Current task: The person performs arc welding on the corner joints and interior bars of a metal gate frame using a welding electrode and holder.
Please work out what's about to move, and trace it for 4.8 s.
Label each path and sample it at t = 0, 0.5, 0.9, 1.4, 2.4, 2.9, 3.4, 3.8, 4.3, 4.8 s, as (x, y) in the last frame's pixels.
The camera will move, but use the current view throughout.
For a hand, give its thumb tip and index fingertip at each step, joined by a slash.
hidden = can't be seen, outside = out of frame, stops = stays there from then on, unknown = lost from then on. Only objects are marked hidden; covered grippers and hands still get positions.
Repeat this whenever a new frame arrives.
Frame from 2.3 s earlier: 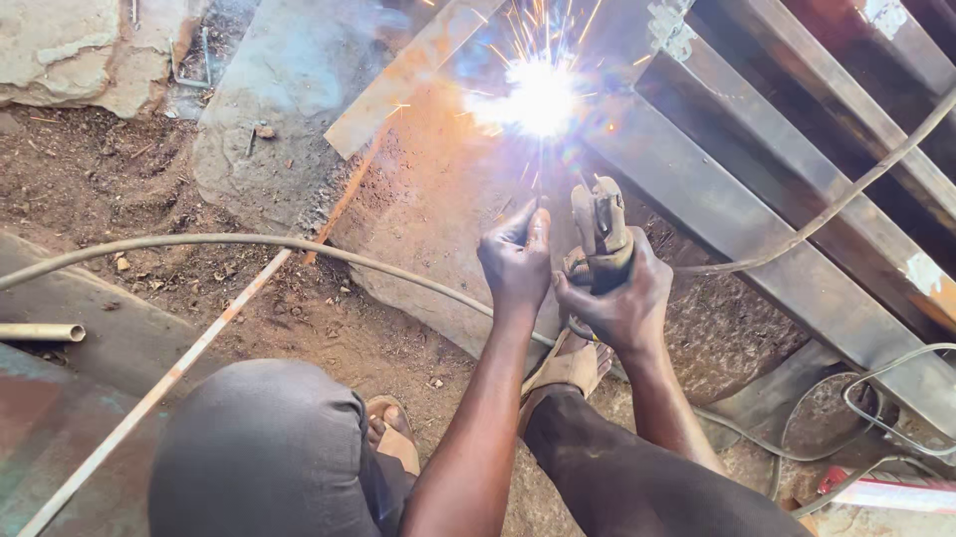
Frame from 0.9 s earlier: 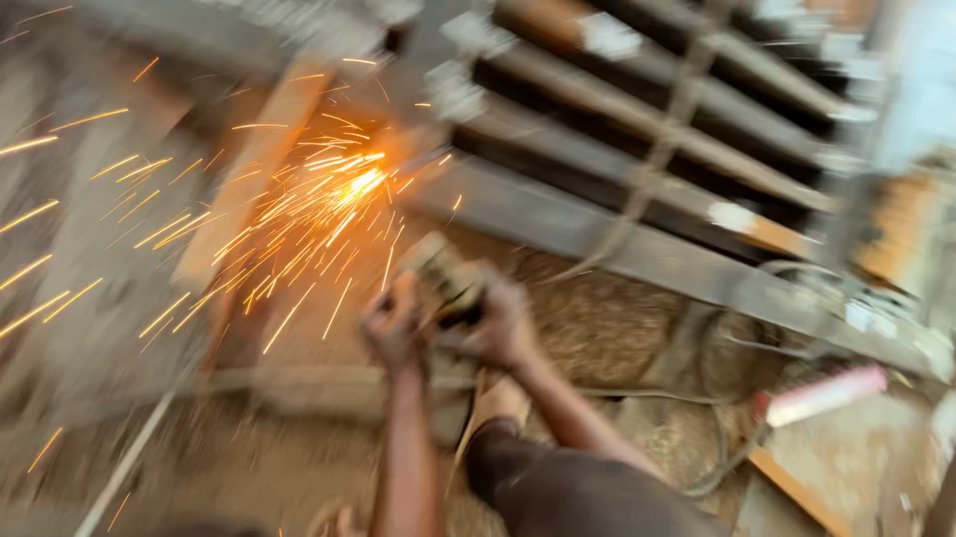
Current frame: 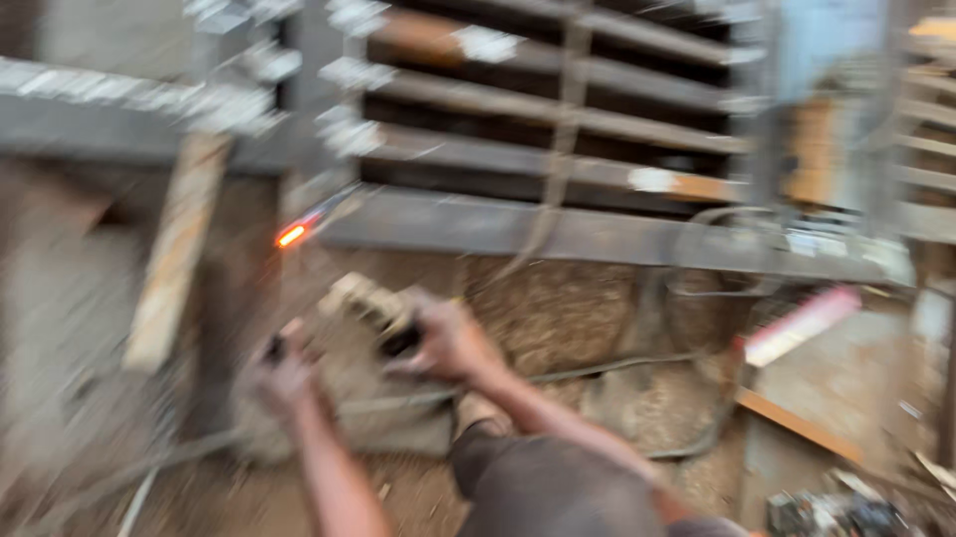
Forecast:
welding electrode holder with clamped electrode: (373, 310) (398, 321) (400, 319) (408, 313) (409, 312) (405, 311) (403, 311) (397, 314) stops
thin loose welding filler rod: hidden (346, 289) (333, 322) (325, 314) (306, 297) (303, 288) (307, 290) (324, 286) stops
left hand: (296, 323)/(290, 331) (370, 320)/(376, 325) (339, 345)/(348, 360) (230, 299)/(240, 314) (303, 346)/(323, 353) (301, 331)/(317, 337) (310, 329)/(322, 328) (342, 320)/(351, 319) stops
right hand: (380, 372)/(388, 310) (392, 366)/(401, 312) (400, 371)/(414, 324) (397, 356)/(412, 311) (389, 358)/(409, 314) (391, 360)/(408, 314) (390, 360)/(405, 315) stops

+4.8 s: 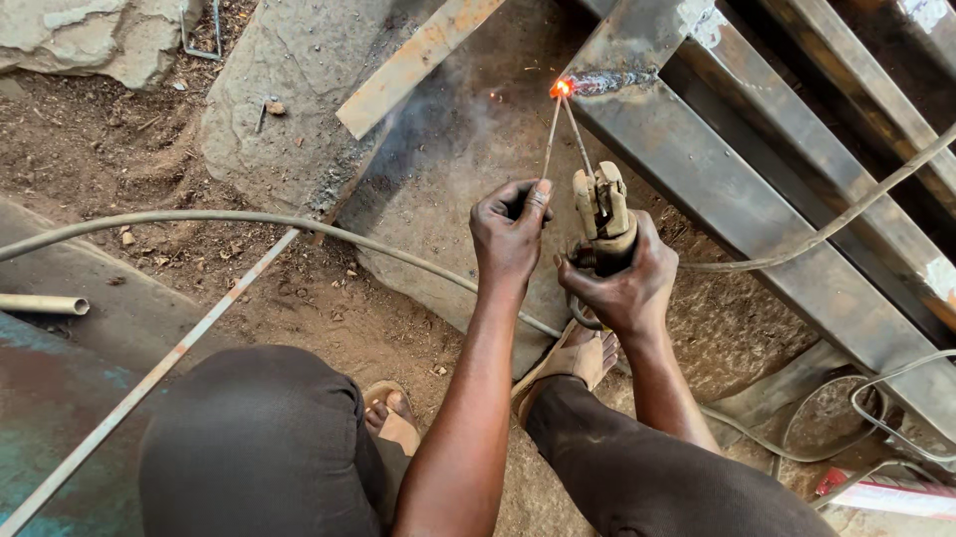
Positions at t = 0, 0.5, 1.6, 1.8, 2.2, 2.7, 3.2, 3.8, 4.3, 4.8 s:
welding electrode holder with clamped electrode: (606, 218) (615, 217) (604, 211) (603, 213) (620, 217) (620, 217) (622, 218) (619, 217) (626, 214) (632, 217)
thin loose welding filler rod: (551, 140) (547, 138) (553, 136) (550, 155) (580, 151) (535, 133) (531, 125) (537, 87) (527, 94) (537, 121)
left hand: (546, 184)/(549, 188) (541, 186)/(546, 193) (547, 181)/(551, 188) (541, 185)/(554, 192) (565, 184)/(568, 193) (529, 179)/(533, 180) (509, 156)/(510, 158) (517, 71)/(505, 84) (498, 78)/(485, 78) (521, 151)/(528, 160)

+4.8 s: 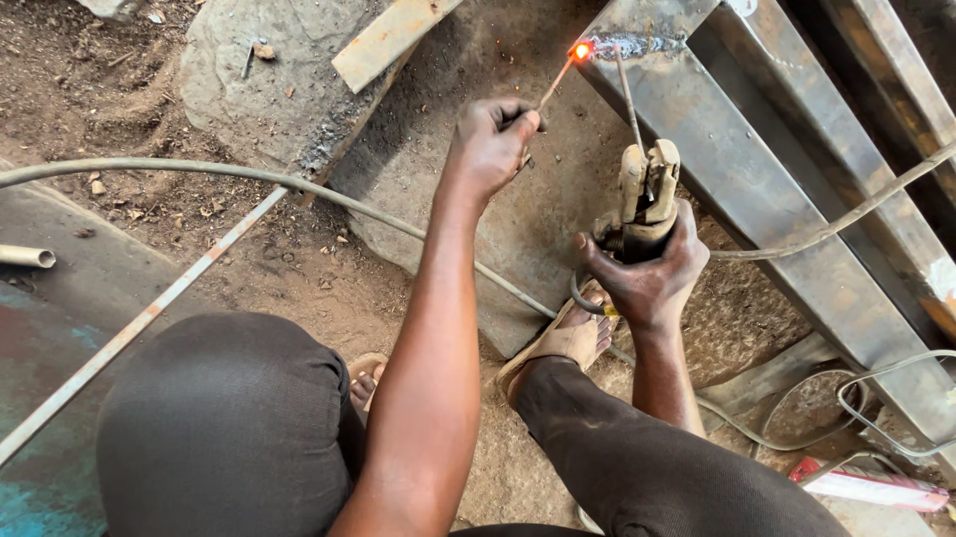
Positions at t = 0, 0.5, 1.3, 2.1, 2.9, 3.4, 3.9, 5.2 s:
welding electrode holder with clamped electrode: (648, 200) (652, 200) (640, 162) (589, 180) (534, 167) (500, 173) (521, 169) (538, 169)
thin loose welding filler rod: (554, 85) (542, 93) (486, 142) (493, 205) (483, 155) (505, 138) (505, 118) (518, 133)
left hand: (534, 117)/(540, 127) (510, 129)/(518, 139) (477, 186)/(470, 189) (481, 246)/(483, 248) (481, 183)/(493, 188) (502, 167)/(511, 170) (491, 137)/(496, 143) (506, 166)/(513, 167)
right hand: (583, 236)/(639, 199) (583, 240)/(639, 198) (615, 246)/(660, 177) (629, 215)/(623, 128) (550, 185)/(536, 136) (513, 205)/(518, 145) (531, 204)/(541, 145) (549, 197)/(561, 147)

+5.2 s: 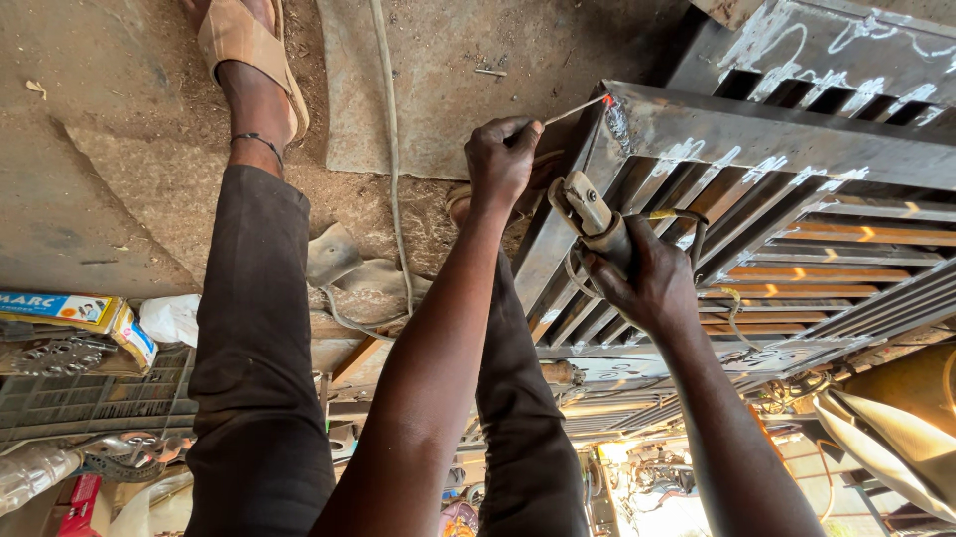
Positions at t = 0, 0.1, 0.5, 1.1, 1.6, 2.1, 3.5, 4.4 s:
welding electrode holder with clamped electrode: (595, 221) (595, 217) (600, 213) (602, 211) (601, 206) (599, 209) (596, 197) (596, 199)
left hand: (537, 124)/(535, 123) (541, 127)/(539, 127) (539, 130)/(538, 128) (546, 133)/(541, 130) (547, 137)/(544, 133) (550, 142)/(545, 136) (556, 143)/(549, 140) (555, 144)/(552, 140)
right hand: (593, 260)/(617, 224) (593, 257)/(618, 221) (591, 254)/(623, 220) (592, 251)/(619, 219) (592, 246)/(625, 213) (589, 250)/(621, 214) (587, 236)/(619, 207) (586, 241)/(617, 204)

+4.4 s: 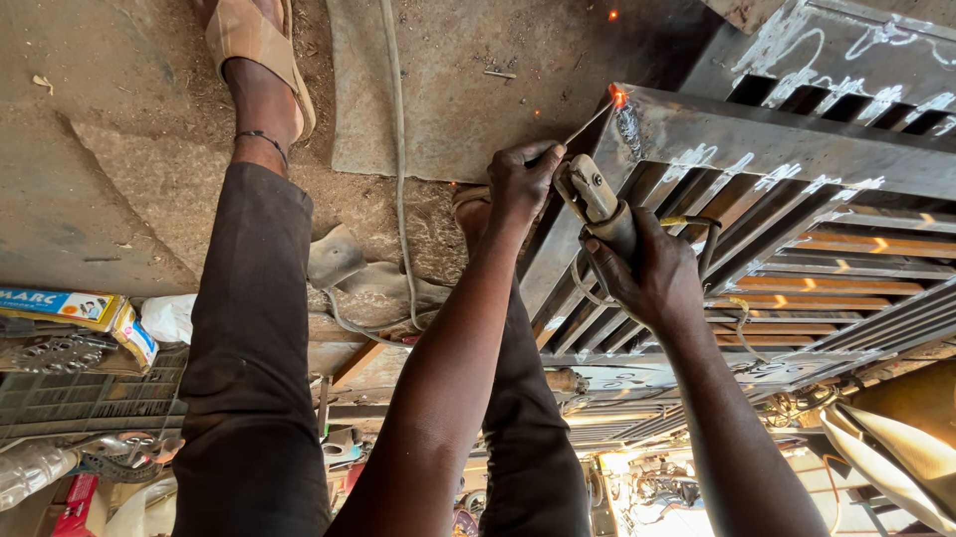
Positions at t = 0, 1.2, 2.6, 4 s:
left hand: (559, 147)/(556, 143) (557, 150)/(554, 150) (556, 150)/(550, 146) (578, 139)/(577, 133)
right hand: (589, 247)/(620, 210) (582, 243)/(614, 219) (590, 248)/(618, 231) (585, 239)/(619, 208)

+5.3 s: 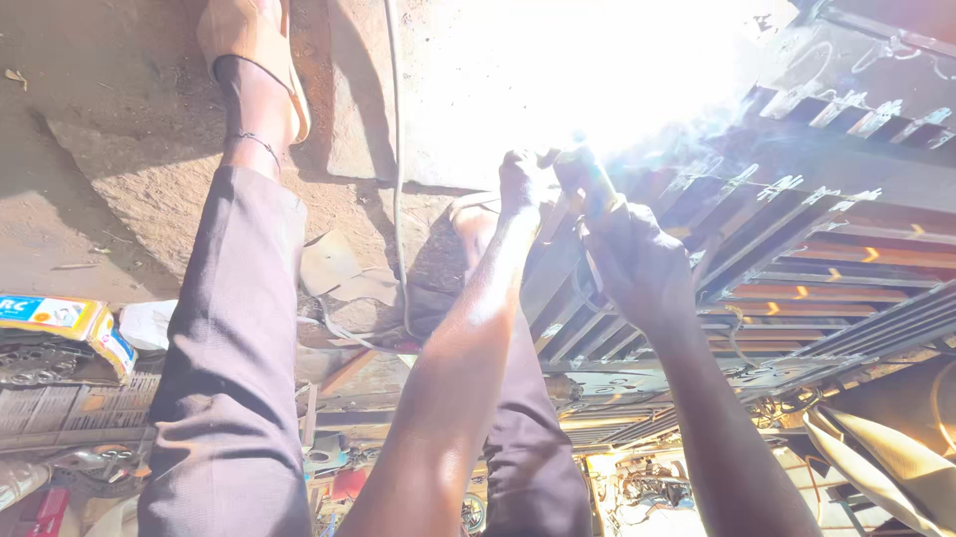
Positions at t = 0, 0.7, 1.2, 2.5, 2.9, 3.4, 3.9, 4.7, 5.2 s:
welding electrode holder with clamped electrode: (592, 189) (595, 199) (631, 201) (599, 195) (687, 175) (680, 180) (619, 188) (628, 193) (608, 194)
right hand: (589, 239)/(610, 215) (588, 239)/(615, 213) (621, 231)/(627, 215) (586, 235)/(615, 205) (671, 202)/(651, 205) (677, 198)/(654, 207) (608, 229)/(633, 203) (619, 224)/(627, 210) (594, 232)/(624, 204)

